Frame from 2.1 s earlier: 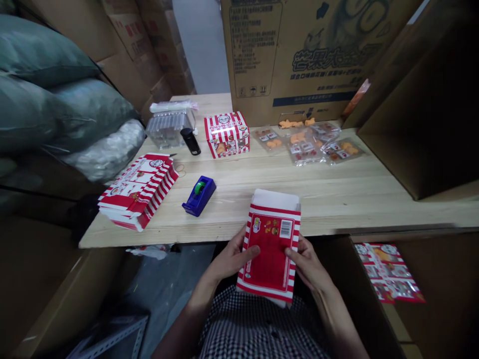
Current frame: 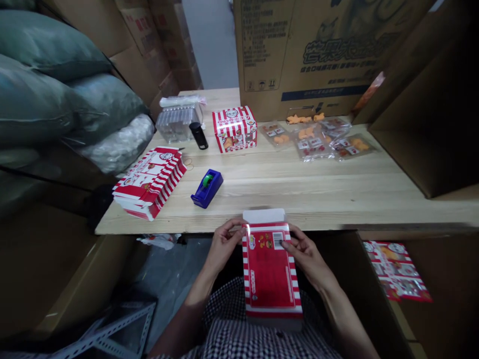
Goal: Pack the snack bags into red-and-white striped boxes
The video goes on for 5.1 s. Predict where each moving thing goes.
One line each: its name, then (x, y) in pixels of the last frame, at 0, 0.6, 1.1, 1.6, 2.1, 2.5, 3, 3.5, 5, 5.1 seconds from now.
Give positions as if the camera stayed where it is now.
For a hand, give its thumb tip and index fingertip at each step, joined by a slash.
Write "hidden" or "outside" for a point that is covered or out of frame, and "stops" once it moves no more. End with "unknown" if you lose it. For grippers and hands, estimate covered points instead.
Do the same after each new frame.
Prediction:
red-and-white striped box: (270, 269) (275, 269) (275, 264) (278, 270) (278, 273) (279, 271) (280, 272) (283, 282) hidden (287, 210)
left hand: (247, 231)/(248, 225) (255, 227)/(253, 232) (259, 219)/(261, 216) (262, 229)/(268, 224) (264, 230)/(273, 232) (268, 228)/(273, 224) (271, 229)/(277, 231) (271, 245)/(281, 238) (195, 205)/(193, 209) (193, 203)/(194, 206)
right hand: (287, 242)/(283, 224) (289, 227)/(293, 233) (285, 222)/(279, 213) unknown

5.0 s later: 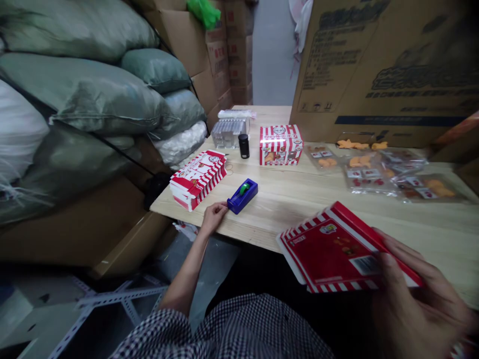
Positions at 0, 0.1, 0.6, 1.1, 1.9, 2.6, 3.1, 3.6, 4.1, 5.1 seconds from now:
red-and-white striped box: hidden (336, 242) (317, 238) (320, 239) (305, 249) (288, 216) (286, 211) (296, 206) (284, 221) (289, 236)
clear snack bag: (364, 173) (364, 173) (364, 173) (364, 173) (364, 173) (364, 173) (373, 157) (269, 195) (216, 235) (239, 238)
left hand: (230, 207)/(227, 210) (229, 206)/(229, 208) (310, 229)/(288, 196) (308, 227)/(285, 200) (289, 239)/(295, 231) (276, 209)/(273, 205) (267, 208)/(264, 200) (264, 205)/(263, 200) (205, 236)/(201, 228) (232, 237)/(236, 233)

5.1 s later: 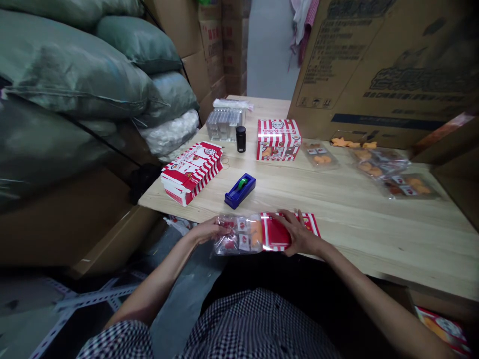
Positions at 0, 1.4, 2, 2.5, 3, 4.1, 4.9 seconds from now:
red-and-white striped box: (288, 231) (288, 246) (310, 244) (301, 294) (295, 297) (297, 293) (298, 297)
clear snack bag: (239, 234) (241, 239) (307, 218) (302, 240) hidden hidden hidden
left hand: (233, 233)/(236, 229) (240, 238)/(244, 227) (295, 241)/(280, 199) (289, 258)/(282, 233) (284, 271)/(294, 260) (276, 255)/(280, 260) (282, 256)/(279, 262)
right hand: (287, 252)/(272, 216) (280, 263)/(274, 226) (285, 255)/(342, 228) (325, 271)/(334, 243) (307, 283)/(303, 259) (321, 279)/(323, 262) (318, 269)/(320, 275)

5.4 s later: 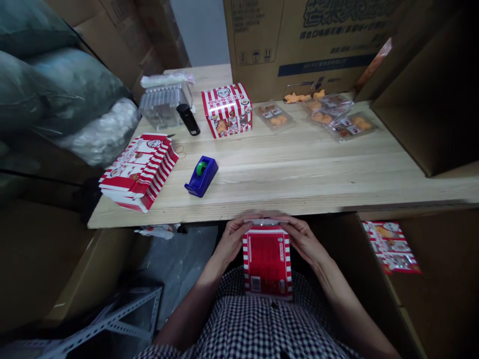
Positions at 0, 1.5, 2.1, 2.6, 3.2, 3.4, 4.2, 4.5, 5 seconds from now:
red-and-white striped box: (267, 261) (267, 261) (269, 259) (268, 261) (267, 265) (267, 263) (281, 200) (264, 193) (263, 194)
left hand: (252, 224)/(258, 218) (254, 228)/(259, 229) (265, 225)/(269, 222) (258, 232)/(268, 225) (252, 239)/(262, 231) (255, 235)/(264, 228) (193, 182)/(192, 186) (182, 187)/(186, 191) (184, 195)/(185, 197)
right hand: (283, 224)/(274, 218) (279, 231)/(272, 230) (278, 224)/(270, 223) (283, 232)/(268, 225) (279, 241)/(267, 232) (274, 235)/(267, 229) (299, 195)/(300, 185) (277, 191)/(276, 181) (273, 194)/(268, 186)

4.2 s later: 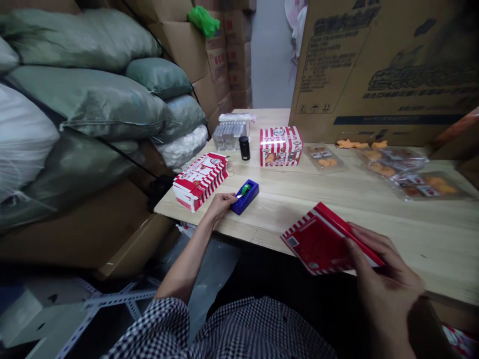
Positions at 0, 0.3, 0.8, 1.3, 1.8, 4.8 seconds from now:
red-and-white striped box: (326, 242) (308, 229) (306, 229) (302, 222) (299, 219) outside
red-and-white striped box: (201, 174) (201, 174) (201, 174) (201, 174) (201, 174) (229, 172)
left hand: (239, 198)/(237, 201) (230, 200)/(231, 204) (230, 207)/(230, 209) (310, 217)/(309, 227) (308, 218)/(305, 220) (215, 200)/(216, 194)
right hand: (347, 243)/(350, 233) (322, 231)/(322, 221) (317, 233)/(313, 223) (315, 232)/(312, 222) (315, 228)/(309, 213) (329, 231)/(330, 214)

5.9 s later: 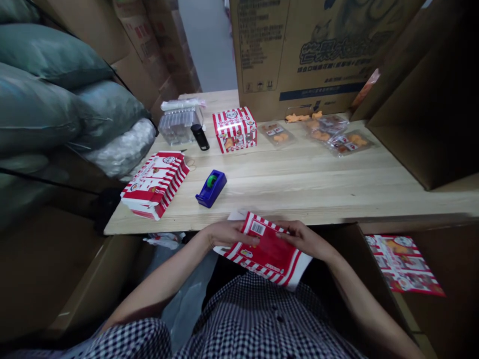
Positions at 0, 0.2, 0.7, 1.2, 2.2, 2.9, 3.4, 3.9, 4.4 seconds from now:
red-and-white striped box: (263, 249) (262, 241) (277, 212) (265, 213) (270, 235) (270, 238) (266, 252) (271, 252) (273, 253)
left hand: (260, 239)/(266, 236) (263, 222)/(265, 226) (259, 221)/(240, 196) (267, 217)/(256, 203) (261, 232)/(262, 216) (257, 226)/(257, 215) (250, 223)/(255, 222) (253, 226)/(247, 215) (255, 222)/(254, 221)
right hand: (278, 236)/(266, 223) (266, 274)/(265, 216) (268, 226)/(292, 197) (269, 237)/(288, 202) (288, 243)/(281, 222) (287, 225)/(284, 210) (281, 233)/(276, 213) (286, 225)/(283, 220) (289, 223)/(289, 224)

